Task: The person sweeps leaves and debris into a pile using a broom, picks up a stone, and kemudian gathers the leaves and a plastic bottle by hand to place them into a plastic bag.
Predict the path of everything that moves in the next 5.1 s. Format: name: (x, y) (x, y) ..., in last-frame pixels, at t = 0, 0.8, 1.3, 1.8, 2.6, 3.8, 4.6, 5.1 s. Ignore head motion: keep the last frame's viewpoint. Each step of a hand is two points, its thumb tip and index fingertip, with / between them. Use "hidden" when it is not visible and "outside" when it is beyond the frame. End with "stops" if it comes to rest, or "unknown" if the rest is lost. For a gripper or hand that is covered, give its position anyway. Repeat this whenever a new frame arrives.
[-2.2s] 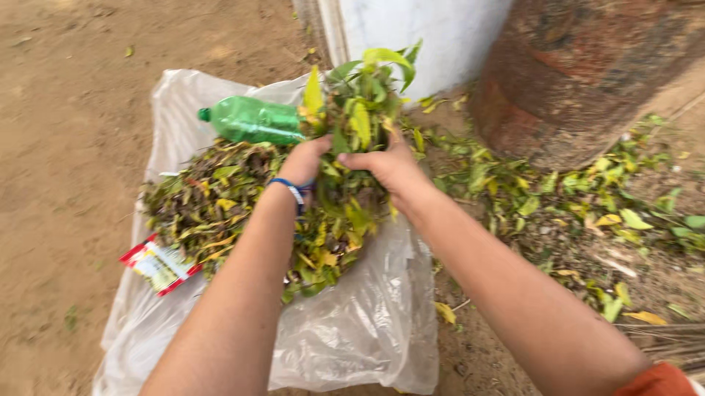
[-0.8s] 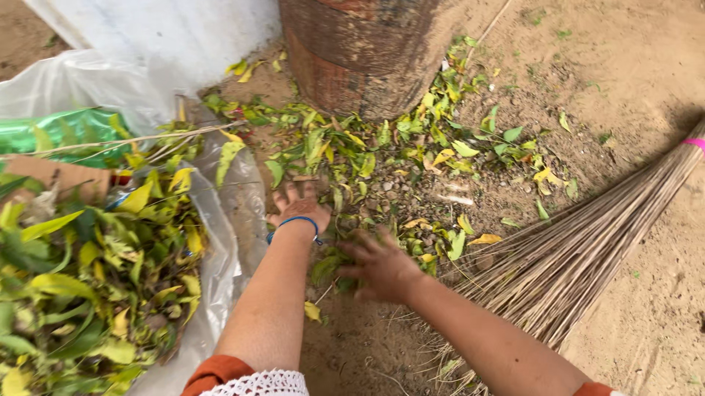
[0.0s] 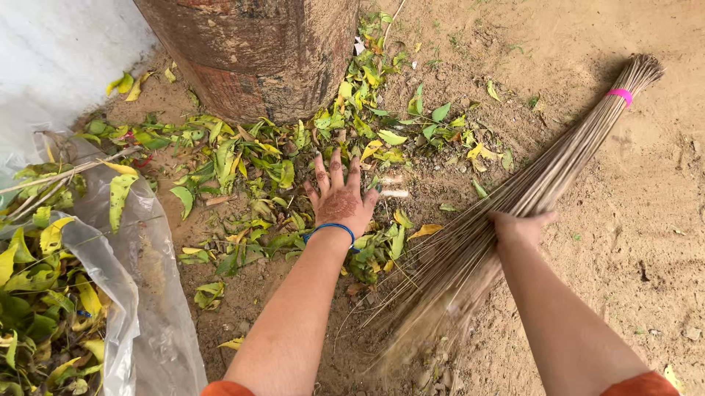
straw broom with pink band: (529, 198) (379, 192) (351, 253) (602, 191) (519, 109) (481, 114) (489, 177) (515, 179)
left hand: (374, 189)/(354, 155) (325, 195)/(335, 181) (236, 249)/(253, 203) (282, 196)/(277, 140) (313, 196)/(299, 154) (300, 206)/(284, 171) (290, 201)/(273, 162) (274, 196)/(254, 158)
right hand: (486, 214)/(554, 215) (409, 207)/(433, 190) (434, 256)/(405, 215) (620, 280)/(643, 253) (555, 185)/(561, 156) (521, 148)/(510, 125) (557, 250)/(557, 223) (590, 263)/(592, 231)

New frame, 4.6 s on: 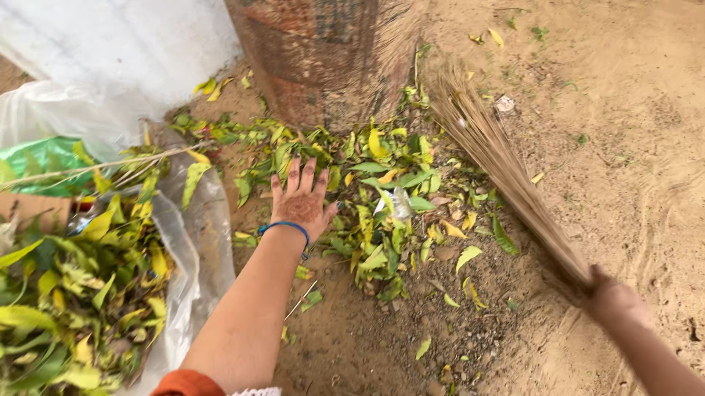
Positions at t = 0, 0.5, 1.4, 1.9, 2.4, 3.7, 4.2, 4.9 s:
straw broom with pink band: (529, 209) (557, 214) (589, 211) stops
bunch of green and yellow leaves: (380, 198) (380, 198) (372, 207) (365, 209) (365, 209) (371, 182) (354, 183) (362, 180)
left hand: (333, 206)/(323, 168) (320, 198)/(307, 163) (316, 230)/(304, 205) (319, 258)/(281, 233) (330, 277)/(306, 227) (361, 255)/(366, 218) (316, 188)/(296, 158) (352, 175)/(332, 155)
right hand: (595, 295)/(598, 266) (630, 313)/(637, 279) (405, 231)/(433, 208) (446, 256)/(493, 266) (483, 267)/(516, 257) (402, 236)/(424, 226) (419, 193)/(464, 186) (393, 187)/(387, 157)

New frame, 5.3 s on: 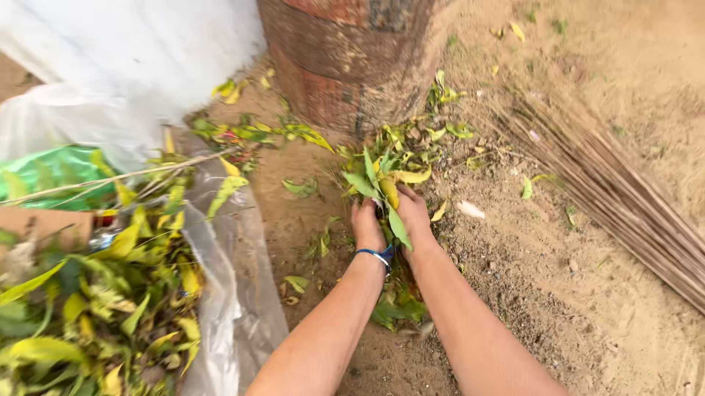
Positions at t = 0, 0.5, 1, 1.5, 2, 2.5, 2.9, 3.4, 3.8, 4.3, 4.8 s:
bunch of green and yellow leaves: (383, 192) (310, 121) (104, 289) (165, 298) (85, 329) stops
handful of leaves and debris: hidden hidden (379, 241) (379, 241) (379, 241) (379, 241) (379, 241) (406, 215) (422, 229) (403, 199) (403, 199)
left hand: (370, 196)/(369, 188) (280, 143)/(293, 137) (13, 272)/outside (125, 330)/(116, 288) (316, 296)/(312, 286) (217, 286)/(207, 276) (265, 266)/(226, 251) (384, 265)/(350, 231) (411, 302)/(406, 257) (342, 223)/(302, 211) (323, 170)/(296, 147)
right hand: (391, 187)/(395, 184) (305, 134)/(313, 127) (50, 331)/(72, 279) (173, 331)/(152, 288) (353, 280)/(354, 247) (291, 360)/(271, 344) (334, 296)/(315, 275) (424, 263)/(411, 230) (476, 279)/(512, 272) (489, 206)/(525, 201) (465, 190)/(484, 173)

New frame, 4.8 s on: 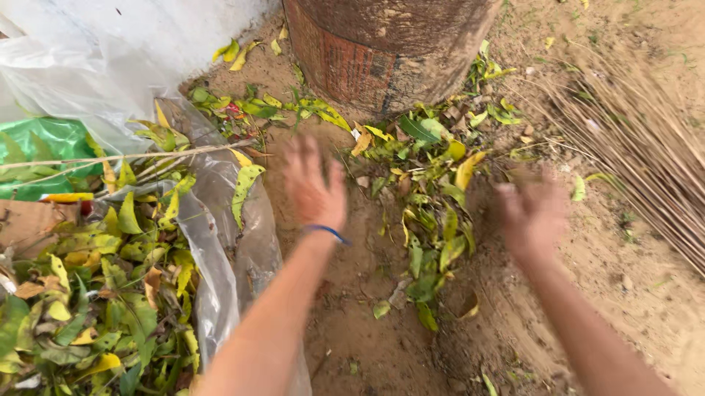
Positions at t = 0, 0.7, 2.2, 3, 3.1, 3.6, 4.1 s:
handful of leaves and debris: (432, 192) (429, 175) (219, 169) (75, 282) stops
small handful of leaves: hidden hidden (426, 211) (426, 211) (426, 211) (426, 211) (438, 199)
left hand: (339, 160)/(309, 131) (383, 116)/(348, 112) (198, 178)/(204, 185) (246, 248)/(244, 212) (299, 245)/(301, 208) (419, 324)/(412, 266) (402, 238)/(375, 198)
right hand: (502, 192)/(526, 172) (462, 106)/(452, 117) (222, 182)/(200, 188) (301, 273)/(301, 239) (320, 323)/(314, 288) (481, 270)/(513, 247) (465, 215)/(480, 186)

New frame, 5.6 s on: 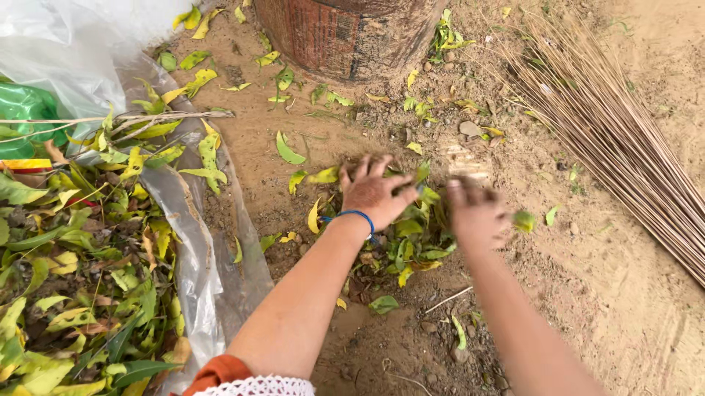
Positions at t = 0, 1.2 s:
small handful of leaves: (416, 215) (86, 210)
left hand: (414, 193)/(409, 181) (108, 168)/(99, 175)
right hand: (451, 187)/(470, 189) (122, 162)/(90, 185)

